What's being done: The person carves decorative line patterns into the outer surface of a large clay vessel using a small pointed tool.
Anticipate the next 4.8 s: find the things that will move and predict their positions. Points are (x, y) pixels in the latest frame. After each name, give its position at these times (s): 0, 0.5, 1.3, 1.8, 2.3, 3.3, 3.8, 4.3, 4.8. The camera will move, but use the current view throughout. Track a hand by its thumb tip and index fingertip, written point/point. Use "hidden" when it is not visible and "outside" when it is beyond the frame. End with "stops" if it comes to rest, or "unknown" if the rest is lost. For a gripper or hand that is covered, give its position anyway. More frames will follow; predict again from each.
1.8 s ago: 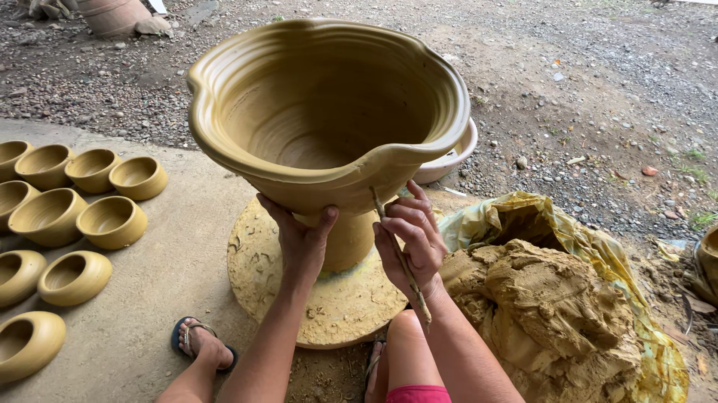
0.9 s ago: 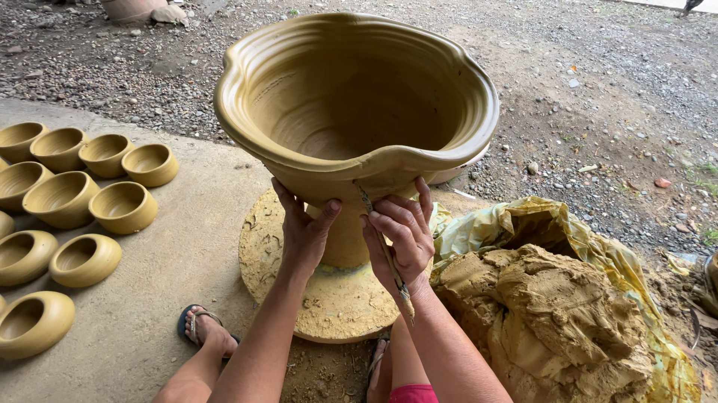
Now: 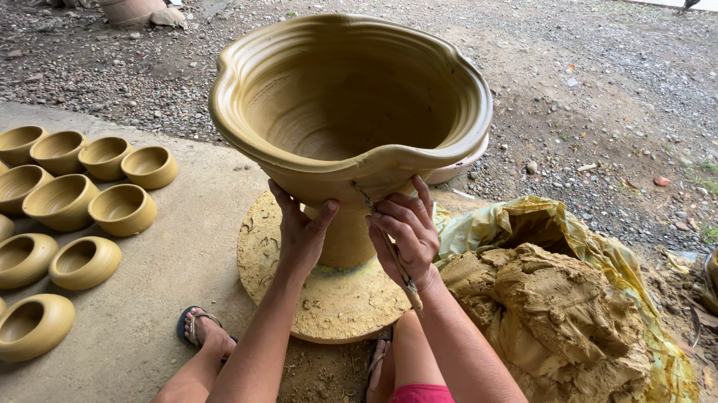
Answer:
thin pointed carving tool: (392, 249) (407, 248) (438, 240) (455, 238) (463, 236) (423, 249) (416, 246) (446, 238) (462, 237)
left hand: (335, 203)/(271, 175) (334, 203)/(267, 172) (334, 202)/(267, 175) (333, 203)/(267, 172) (332, 202)/(268, 173) (335, 201)/(259, 160) (335, 202)/(259, 163) (334, 203)/(258, 165) (286, 199)/(264, 186)
right hand: (371, 215)/(376, 218) (379, 215)/(385, 218) (406, 211)/(407, 210) (420, 206)/(422, 205) (428, 200)/(430, 197) (382, 213)/(389, 210) (375, 208)/(381, 204) (401, 203)/(409, 201) (425, 204)/(429, 208)

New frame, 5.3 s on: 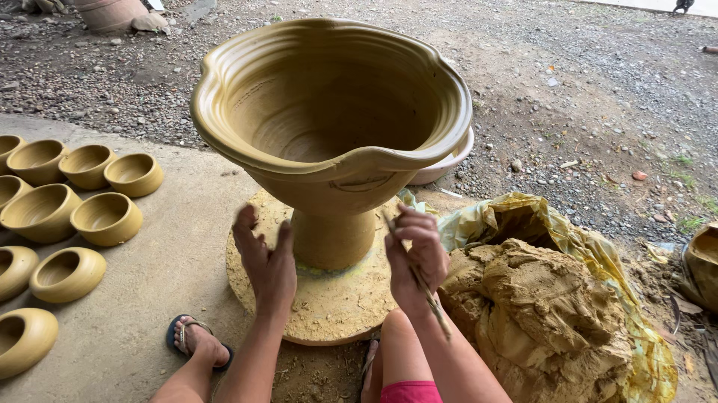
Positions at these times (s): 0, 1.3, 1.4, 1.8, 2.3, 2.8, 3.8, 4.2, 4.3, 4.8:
thin pointed carving tool: (417, 274) (398, 260) (393, 256) (390, 248) (388, 253) (388, 260) (390, 270) (377, 261) (375, 261) (360, 260)
left hand: (289, 221)/(251, 203) (329, 211)/(245, 172) (330, 210)/(246, 173) (333, 210)/(246, 168) (335, 209)/(249, 171) (336, 209)/(250, 172) (307, 206)/(243, 190) (335, 204)/(247, 167) stops
right hand: (389, 232)/(395, 233) (382, 216)/(389, 221) (374, 213)/(384, 218) (376, 211)/(382, 217) (368, 212)/(377, 216) (369, 217)/(375, 221) (370, 235)/(380, 235) (363, 221)/(370, 220) (363, 220)/(368, 219) (353, 220)/(358, 224)

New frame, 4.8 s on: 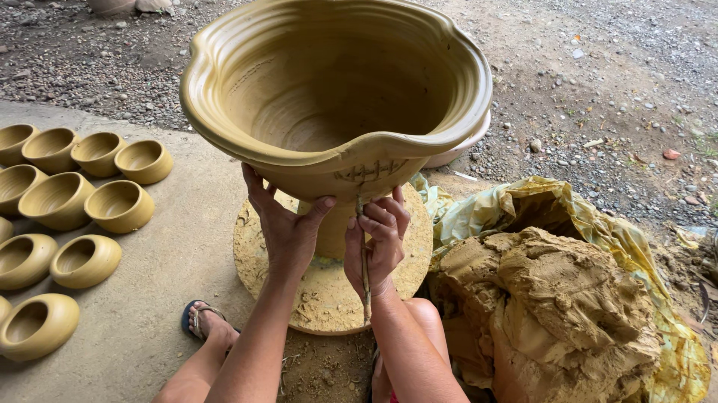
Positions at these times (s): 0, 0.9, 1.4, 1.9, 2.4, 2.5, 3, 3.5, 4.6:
thin pointed carving tool: (363, 261) (405, 263) (398, 251) (388, 257) (378, 264) (387, 271) (401, 248) (398, 252) (400, 255)
left hand: (338, 199)/(244, 162) (337, 200)/(243, 161) (334, 201)/(242, 159) (332, 202)/(240, 159) (330, 204)/(242, 159) (330, 203)/(241, 157) (342, 200)/(250, 170) (332, 206)/(243, 164) (318, 206)/(240, 159)
right hand: (355, 217)/(361, 222) (390, 224)/(394, 228) (381, 211)/(391, 215) (377, 220)/(385, 224) (367, 232)/(369, 234) (371, 235)/(375, 238) (378, 212)/(385, 214) (375, 217)/(380, 220) (371, 216)/(380, 217)

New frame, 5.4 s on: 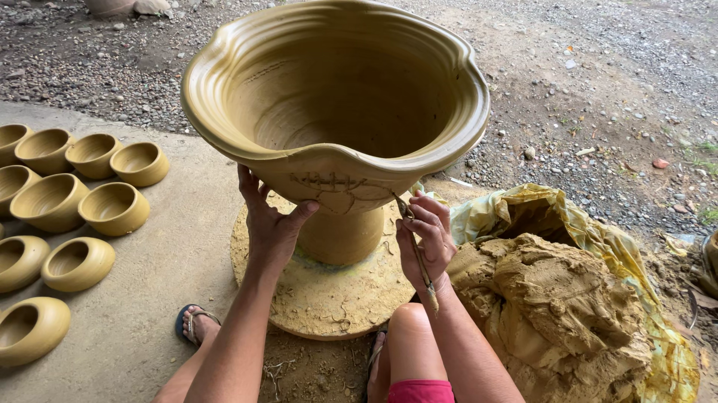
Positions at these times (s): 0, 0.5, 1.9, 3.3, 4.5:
left hand: (319, 208)/(242, 160) (321, 208)/(242, 160) (317, 209)/(242, 163) (326, 208)/(244, 163) (334, 206)/(246, 165)
right hand: (398, 219)/(406, 222) (378, 217)/(383, 216) (385, 214)/(390, 215) (383, 213)/(391, 214) (390, 218)/(397, 218)

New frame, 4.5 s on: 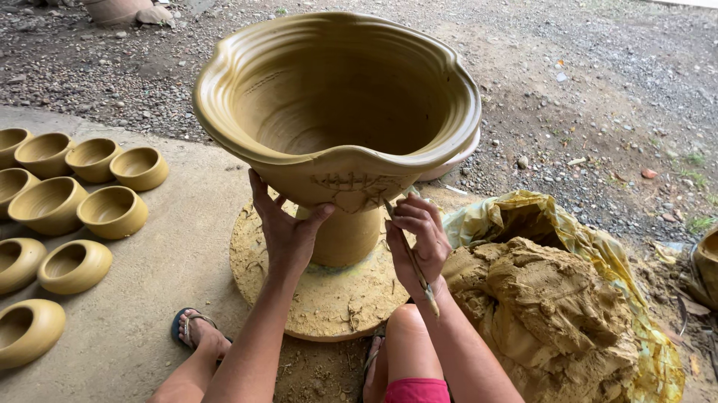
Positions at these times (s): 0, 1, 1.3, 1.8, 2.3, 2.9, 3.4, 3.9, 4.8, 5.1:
thin pointed carving tool: (411, 256) (396, 261) (393, 268) (394, 276) (395, 263) (385, 262) (374, 283) (401, 257) (376, 285) (410, 256)
left hand: (335, 207)/(250, 169) (313, 202)/(254, 167) (316, 202)/(257, 170) (320, 202)/(256, 173) (322, 205)/(257, 176) (338, 209)/(241, 160) (345, 210)/(245, 165) (334, 207)/(248, 164) (340, 209)/(248, 164) (340, 207)/(247, 164)
right hand: (389, 219)/(396, 219) (374, 221)/(383, 225) (372, 229)/(377, 231) (371, 237)/(379, 237) (382, 222)/(388, 221) (375, 217)/(384, 225) (358, 228)/(351, 237) (390, 214)/(400, 218) (356, 236)/(358, 244) (398, 214)/(406, 217)

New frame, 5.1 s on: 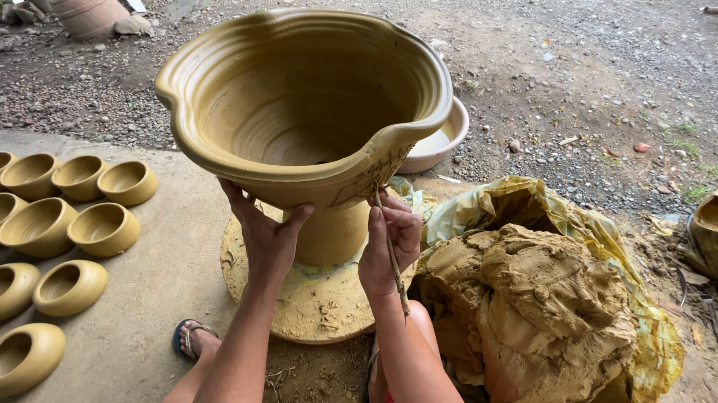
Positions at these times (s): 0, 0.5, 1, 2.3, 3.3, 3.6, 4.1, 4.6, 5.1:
thin pointed carving tool: (392, 253) (384, 267) (370, 274) (331, 271) (378, 257) (343, 291) (360, 327) (385, 314) (423, 304)
round pottery wheel: (319, 263) (319, 263) (319, 263) (319, 263) (319, 263) (319, 263) (319, 263) (319, 263) (308, 276)
left hand: (317, 207)/(219, 170) (315, 208)/(219, 170) (314, 208)/(219, 172) (322, 207)/(226, 181) (319, 210)/(221, 176) (310, 201)/(222, 174) (292, 268)/(307, 275) (322, 314)/(279, 297) (313, 234)/(232, 213)
right hand: (377, 211)/(385, 213) (362, 218)/(364, 226) (347, 224)/(345, 233) (321, 208)/(327, 221) (364, 208)/(367, 215) (311, 245)/(317, 253) (326, 309)/(332, 305) (352, 284)/(357, 279) (393, 269)/(397, 264)

